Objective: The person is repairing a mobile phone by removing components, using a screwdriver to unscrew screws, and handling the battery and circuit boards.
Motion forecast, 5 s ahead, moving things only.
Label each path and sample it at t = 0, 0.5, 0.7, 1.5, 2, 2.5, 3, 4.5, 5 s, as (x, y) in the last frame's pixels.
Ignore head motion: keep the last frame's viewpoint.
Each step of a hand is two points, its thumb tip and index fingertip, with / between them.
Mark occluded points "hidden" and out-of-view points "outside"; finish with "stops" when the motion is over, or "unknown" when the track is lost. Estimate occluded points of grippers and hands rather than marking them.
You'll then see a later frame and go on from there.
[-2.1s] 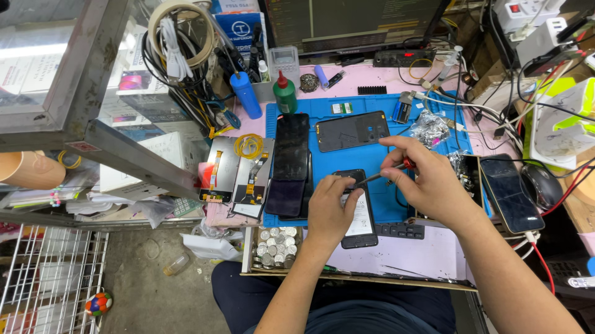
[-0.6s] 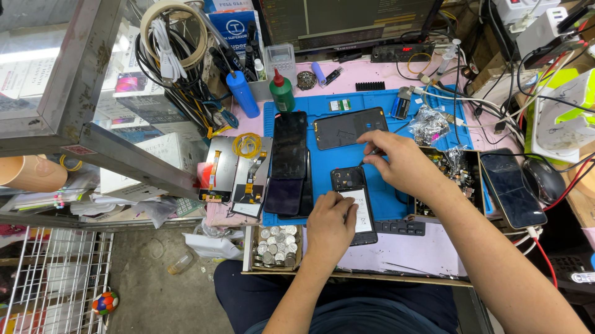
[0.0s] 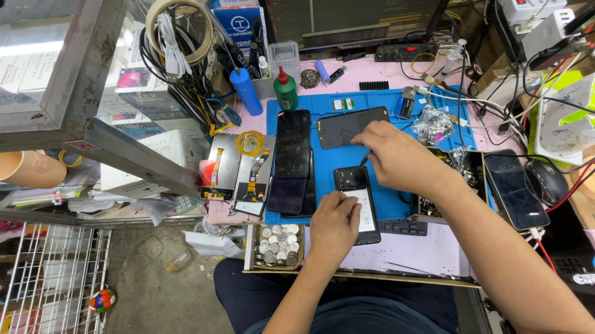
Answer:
precision screwdriver with red cap: (366, 158) (360, 160) (362, 163) (359, 164) (432, 182) (399, 292) (420, 278) (403, 249) (398, 218)
left hand: (359, 206)/(355, 201) (358, 204)/(355, 203) (357, 204)/(353, 204) (356, 206)/(353, 206) (358, 205)/(356, 205) (352, 144)/(352, 139) (353, 137)/(349, 135) (366, 237)/(365, 236) (364, 219)/(366, 219)
right hand: (370, 157)/(354, 143) (361, 154)/(348, 143) (357, 154)/(365, 147) (362, 163)/(367, 157) (439, 186)/(440, 178) (405, 299)/(401, 286) (423, 286)/(419, 273) (421, 263)/(414, 252) (398, 225)/(408, 207)

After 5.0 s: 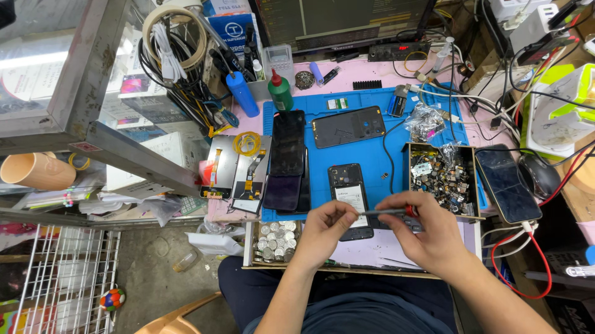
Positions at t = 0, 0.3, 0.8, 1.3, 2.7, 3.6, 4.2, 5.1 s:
precision screwdriver with red cap: (387, 212) (369, 166) (355, 153) (350, 152) hidden (409, 250) (405, 263) (408, 251)
left hand: (355, 214)/(357, 214) (335, 205)/(337, 197) (342, 213)/(342, 205) (343, 213)/(343, 204) (342, 212)/(343, 203) (337, 193)/(339, 187) (360, 140)/(360, 135) (352, 139)/(351, 137)
right hand: (386, 219)/(395, 201) (368, 171)/(374, 148) (354, 159)/(352, 137) (347, 160)/(341, 139) (337, 158)/(342, 152) (415, 255)/(413, 245) (406, 281)/(403, 271) (415, 268)/(410, 258)

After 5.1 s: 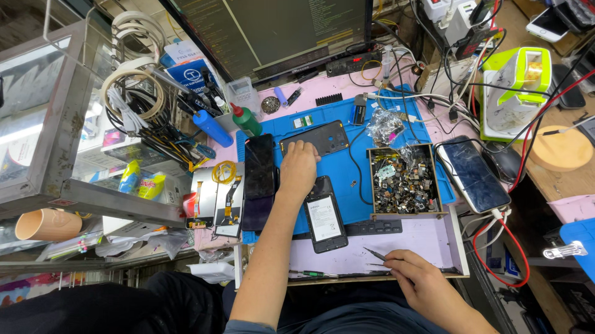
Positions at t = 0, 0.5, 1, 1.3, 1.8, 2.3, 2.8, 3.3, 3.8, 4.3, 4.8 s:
precision screwdriver with red cap: (383, 258) (379, 259) (379, 262) (363, 270) (357, 272) (368, 268) (355, 242) (302, 175) (294, 176) hidden hidden
left hand: (315, 157)/(313, 156) (317, 159)/(308, 157) (308, 189)/(307, 182) (327, 266)/(328, 258) (320, 270)/(323, 264) (321, 270)/(322, 265) (319, 256)/(312, 243) (319, 242)/(313, 224) stops
right hand: (391, 275)/(386, 265) (389, 275)/(383, 266) (397, 275)/(390, 266) (385, 277)/(376, 268) (382, 279)/(372, 269) (376, 273)/(369, 257) (365, 247)/(369, 228) (298, 182)/(293, 167) (290, 182)/(285, 170) (283, 183)/(276, 178) (283, 180)/(283, 172)

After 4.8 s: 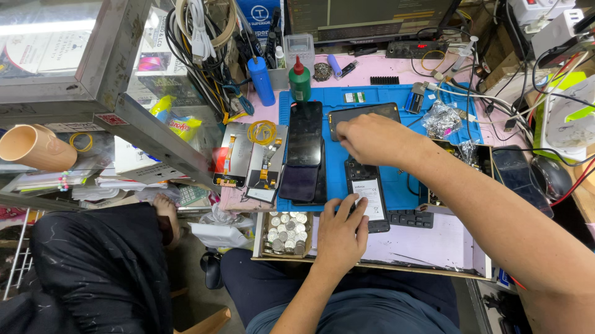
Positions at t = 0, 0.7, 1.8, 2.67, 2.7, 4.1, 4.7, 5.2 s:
precision screwdriver with red cap: hidden (434, 162) (465, 223) (487, 270) (492, 274) (546, 297) (530, 294) (508, 267)
small dark phone component: (402, 171) (402, 171) (438, 222) (451, 246) (452, 247) (480, 274) (469, 271) (448, 256)
left hand: (365, 221)/(364, 201) (371, 209)/(372, 194) (444, 223)/(445, 202) (456, 249)/(461, 244) (458, 251)/(463, 245) (481, 279)/(476, 263) (475, 276)/(472, 257) (460, 257)/(455, 245)
right hand: (344, 149)/(344, 141) (434, 169)/(441, 158) (445, 235)/(446, 217) (467, 254)/(467, 243) (468, 255)/(468, 245) (494, 275)/(505, 270) (482, 272)/(493, 268) (462, 262)/(462, 248)

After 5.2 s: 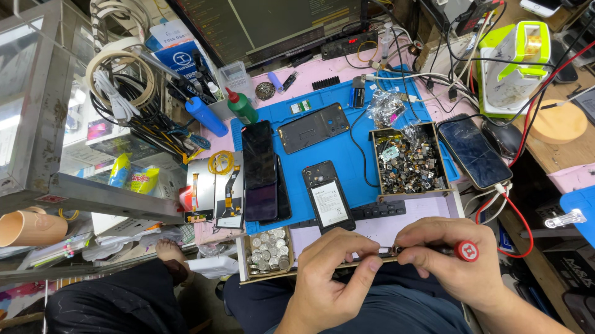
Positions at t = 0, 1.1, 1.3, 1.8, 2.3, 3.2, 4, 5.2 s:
precision screwdriver with red cap: (446, 250) (461, 207) (408, 221) (409, 196) (354, 121) (435, 199) (388, 191) (386, 196)
left hand: (377, 259)/(372, 248) (352, 299)/(365, 287) unknown
right hand: (404, 255)/(403, 241) (448, 194)/(424, 183) (412, 222)/(391, 208) (396, 198)/(391, 185) (340, 128)/(344, 122) (434, 203)/(431, 191) (389, 198)/(384, 183) (387, 205)/(382, 189)

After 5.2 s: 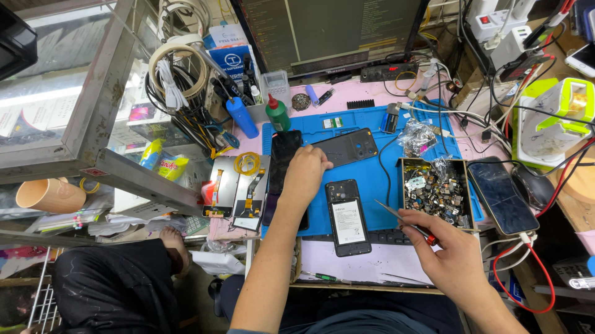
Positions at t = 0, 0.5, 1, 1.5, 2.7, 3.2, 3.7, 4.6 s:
precision screwdriver with red cap: (409, 223) (386, 237) (380, 242) (377, 247) (342, 167) (331, 176) (341, 167) (361, 149)
left hand: (331, 166)/(324, 165) (344, 226)/(346, 227) (339, 229)/(341, 228) (338, 235)/(341, 238) (345, 230)/(342, 217) stops
right hand: (409, 232)/(406, 215) (393, 245)/(388, 230) (388, 251)/(382, 237) (380, 258)/(371, 241) (338, 170)/(339, 158) (322, 177)/(337, 170) (322, 172)/(321, 164) (357, 167)/(362, 168)

